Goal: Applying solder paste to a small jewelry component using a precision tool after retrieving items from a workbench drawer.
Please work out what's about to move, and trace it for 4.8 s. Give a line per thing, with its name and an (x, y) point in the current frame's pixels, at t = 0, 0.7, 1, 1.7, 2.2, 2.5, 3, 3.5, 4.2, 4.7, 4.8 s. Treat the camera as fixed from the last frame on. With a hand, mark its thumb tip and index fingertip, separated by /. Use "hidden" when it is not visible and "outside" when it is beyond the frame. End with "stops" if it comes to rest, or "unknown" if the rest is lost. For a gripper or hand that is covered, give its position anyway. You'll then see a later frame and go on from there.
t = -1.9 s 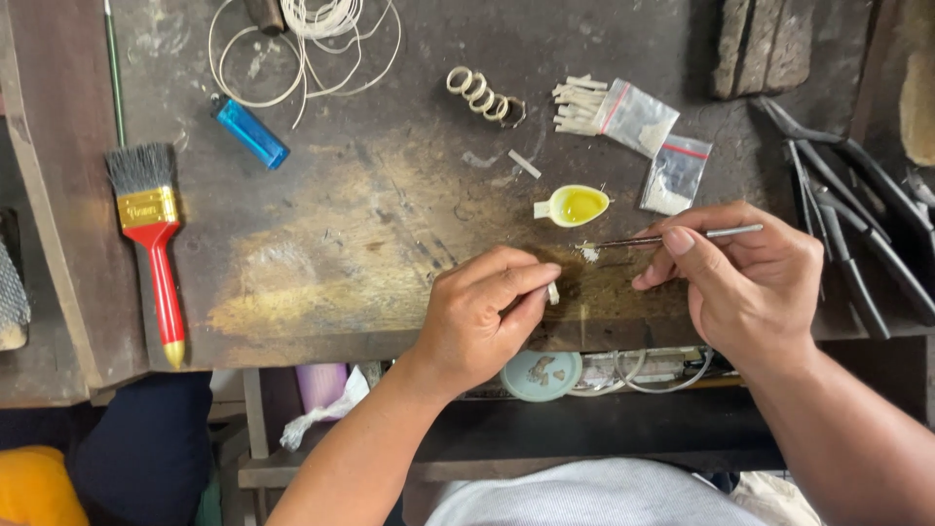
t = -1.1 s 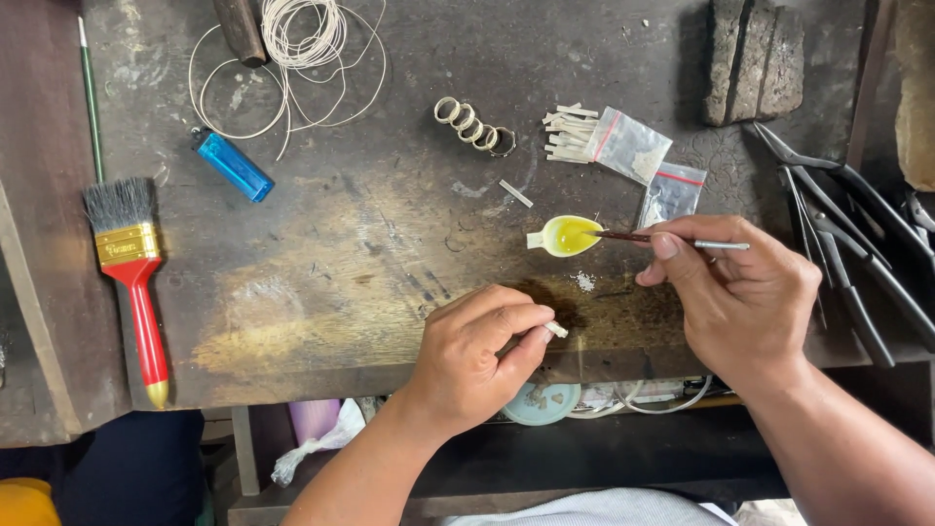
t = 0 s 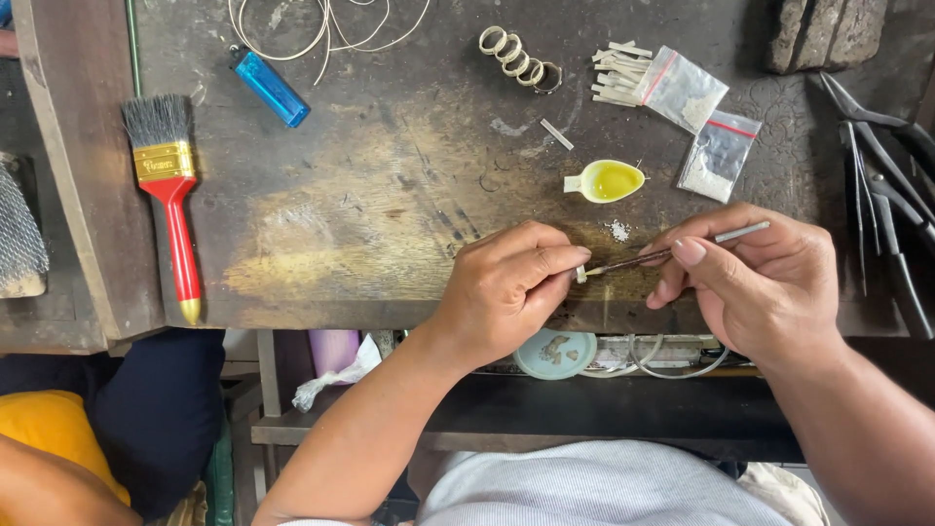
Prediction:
thin brown brush with silver end: (678, 250) (679, 249) (680, 250) (704, 238) (731, 209) (725, 209) (721, 213) (725, 214) stops
right hand: (677, 245)/(674, 247) (679, 246)/(673, 245) (679, 246)/(672, 248) (710, 233)/(702, 236) (727, 206)/(726, 198) (718, 205)/(722, 199) (717, 205)/(720, 203) (721, 207)/(723, 205) (719, 208)/(722, 206) (725, 207)/(726, 205) (730, 202)/(725, 205)

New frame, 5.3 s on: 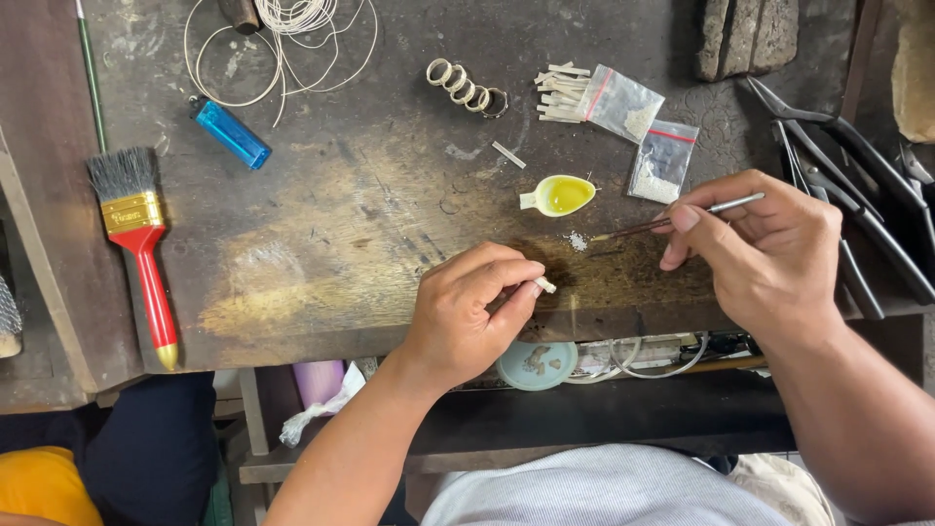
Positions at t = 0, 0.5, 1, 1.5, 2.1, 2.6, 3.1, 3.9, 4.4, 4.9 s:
thin brown brush with silver end: (676, 218) (634, 258) (629, 257) (630, 259) (653, 244) (654, 247) (647, 252) stops
left hand: (536, 281)/(538, 272) (533, 281)/(542, 275) (535, 280)/(544, 274) (535, 281)/(541, 276) (543, 289)/(542, 279) (564, 287)/(549, 290) stops
right hand: (676, 205)/(671, 209) (647, 249)/(643, 252) (639, 254)/(635, 251) (638, 264)/(631, 247) (669, 241)/(662, 239) (666, 244)/(658, 241) (653, 250)/(648, 245) stops

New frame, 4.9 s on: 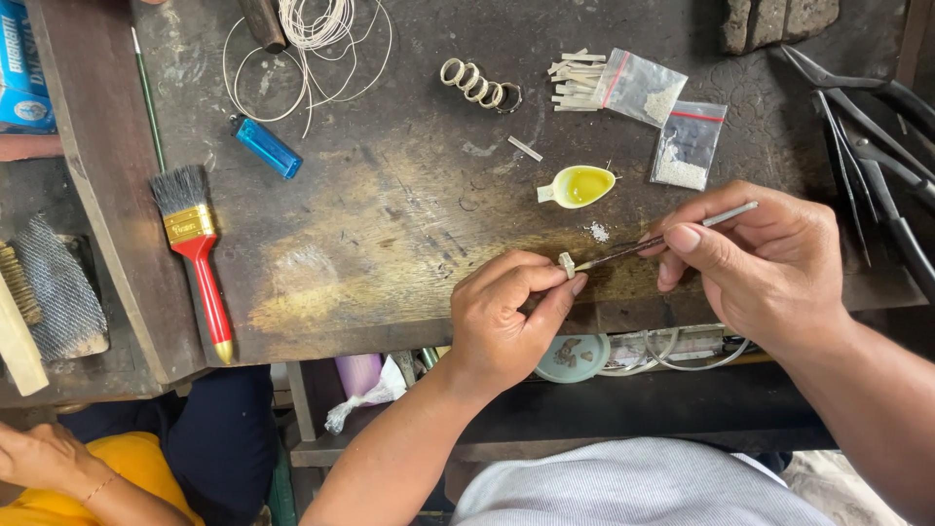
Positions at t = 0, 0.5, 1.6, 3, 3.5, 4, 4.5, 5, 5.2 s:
small silver ring: (565, 264) (567, 265) (565, 265) (538, 244) (534, 242) (531, 248) (531, 248) (551, 270) (561, 280)
thin brown brush with silver end: (666, 237) (668, 237) (667, 237) (666, 172) (679, 175) (635, 230) (631, 231) (676, 224) (664, 231)
left hand: (581, 276)/(564, 279) (582, 277)/(565, 280) (582, 277)/(563, 278) (547, 257)/(531, 255) (545, 256)/(530, 257) (546, 266)/(532, 269) (547, 266)/(534, 268) (545, 267)/(546, 257) (554, 269)/(562, 265)
right hand: (671, 232)/(669, 230) (673, 235)/(669, 230) (672, 232)/(669, 230) (666, 163)/(674, 162) (674, 177)/(688, 165) (656, 234)/(645, 224) (644, 234)/(637, 230) (700, 213)/(690, 218) (678, 219)/(675, 228)

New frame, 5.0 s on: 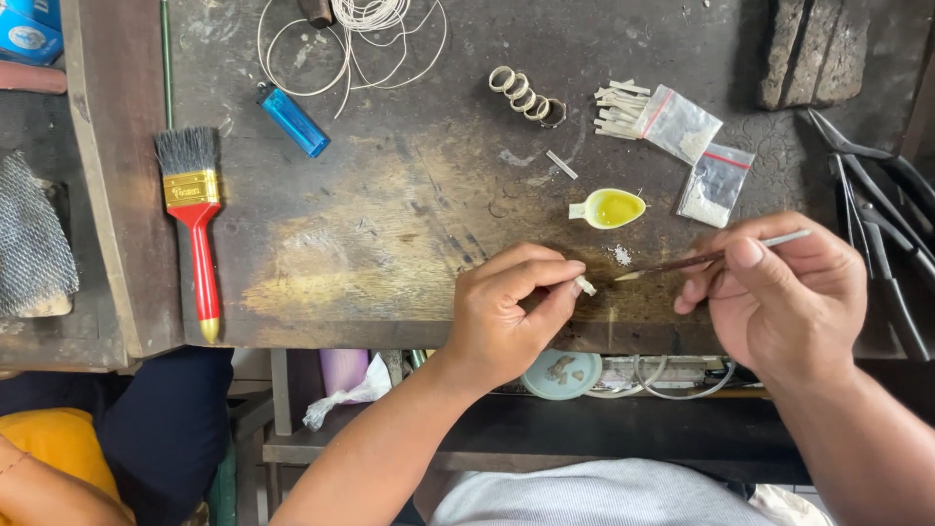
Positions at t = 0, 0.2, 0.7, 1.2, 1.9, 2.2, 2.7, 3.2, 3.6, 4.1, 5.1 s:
thin brown brush with silver end: (711, 256) (696, 261) (684, 266) (728, 245) (721, 239) (725, 250) (693, 268) stops
left hand: (578, 281)/(583, 271) (584, 285)/(597, 281) (586, 286)/(599, 283) (588, 286)/(594, 280) (597, 289)/(591, 288) stops
right hand: (739, 248)/(725, 252) (713, 251)/(707, 260) (696, 256)/(691, 264) (736, 236)/(729, 241) (719, 225)/(720, 231) (735, 240)/(726, 240) (702, 263)/(693, 262) (709, 263)/(695, 259) stops

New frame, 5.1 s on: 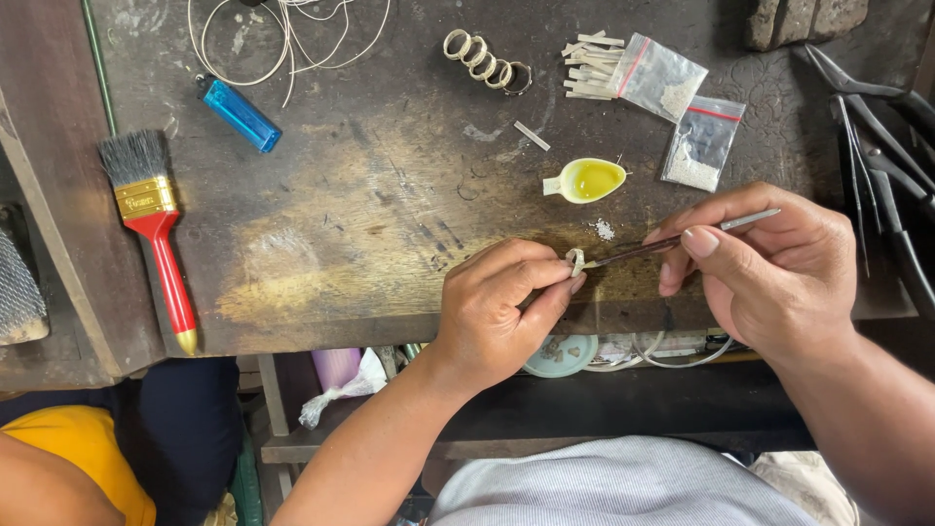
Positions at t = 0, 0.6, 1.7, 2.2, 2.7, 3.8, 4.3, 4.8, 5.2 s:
small silver ring: (576, 262) (578, 261) (552, 272) (581, 257) (546, 234) (552, 254) (551, 253) (550, 260) (553, 263)
thin brown brush with silver end: (682, 238) (684, 239) (693, 235) (726, 234) (774, 245) (694, 168) (696, 169) (683, 228) (659, 236)
left hand: (578, 272)/(568, 273) (578, 274)/(571, 273) (553, 290)/(541, 275) (579, 270)/(571, 260) (558, 230)/(544, 225) (543, 262)/(538, 260) (540, 259)/(538, 255) (532, 266)/(540, 263) (536, 268)/(542, 266)
right hand: (688, 236)/(684, 230) (692, 235)/(688, 229) (713, 225)/(709, 226) (739, 221)/(718, 225) (772, 243)/(740, 255) (697, 153)/(688, 160) (701, 153)/(700, 165) (701, 214)/(693, 221) (674, 225)/(664, 232)

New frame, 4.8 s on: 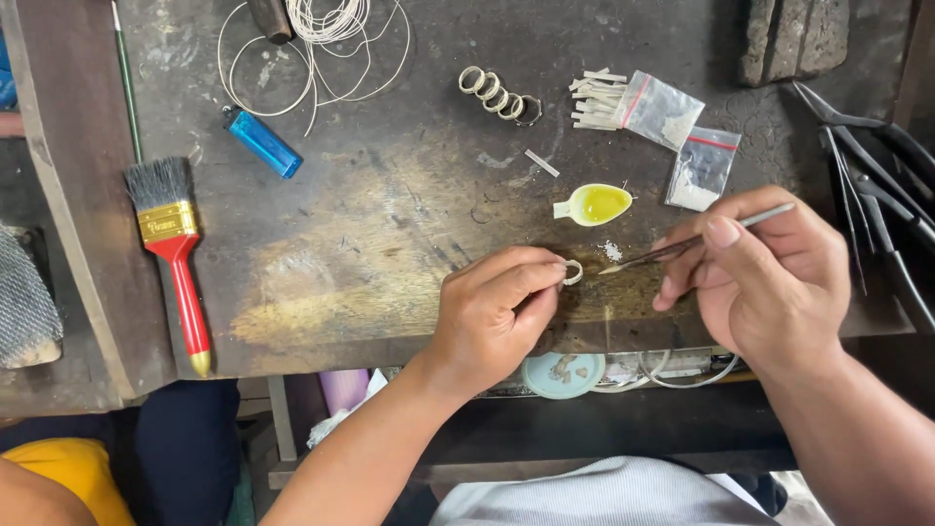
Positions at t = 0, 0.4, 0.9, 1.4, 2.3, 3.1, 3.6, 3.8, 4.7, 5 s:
thin brown brush with silver end: (697, 240) (675, 248) (671, 249) (677, 246) (698, 203) (663, 284) (662, 287) (692, 256) (696, 213) (699, 241)
right hand: (715, 226)/(706, 233) (689, 237)/(679, 245) (680, 239)/(669, 247) (688, 237)/(676, 241) (702, 189)/(700, 192) (662, 288)/(663, 278) (658, 286)/(662, 279) (689, 252)/(689, 243) (696, 207)/(699, 207) (697, 239)/(701, 232)

